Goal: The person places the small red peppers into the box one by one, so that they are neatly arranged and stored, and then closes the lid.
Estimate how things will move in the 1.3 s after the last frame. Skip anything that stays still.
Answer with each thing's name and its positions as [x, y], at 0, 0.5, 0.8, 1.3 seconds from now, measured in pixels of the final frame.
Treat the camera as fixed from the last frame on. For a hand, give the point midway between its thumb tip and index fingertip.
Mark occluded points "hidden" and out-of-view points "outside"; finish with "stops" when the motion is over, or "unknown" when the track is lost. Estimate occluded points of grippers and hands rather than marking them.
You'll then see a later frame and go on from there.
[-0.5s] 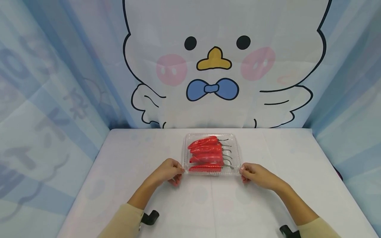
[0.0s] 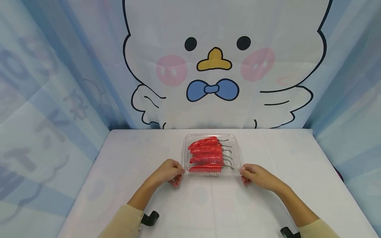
left hand: [186, 173] [185, 172] [185, 172] [180, 166]
right hand: [241, 174] [240, 174] [244, 172] [254, 166]

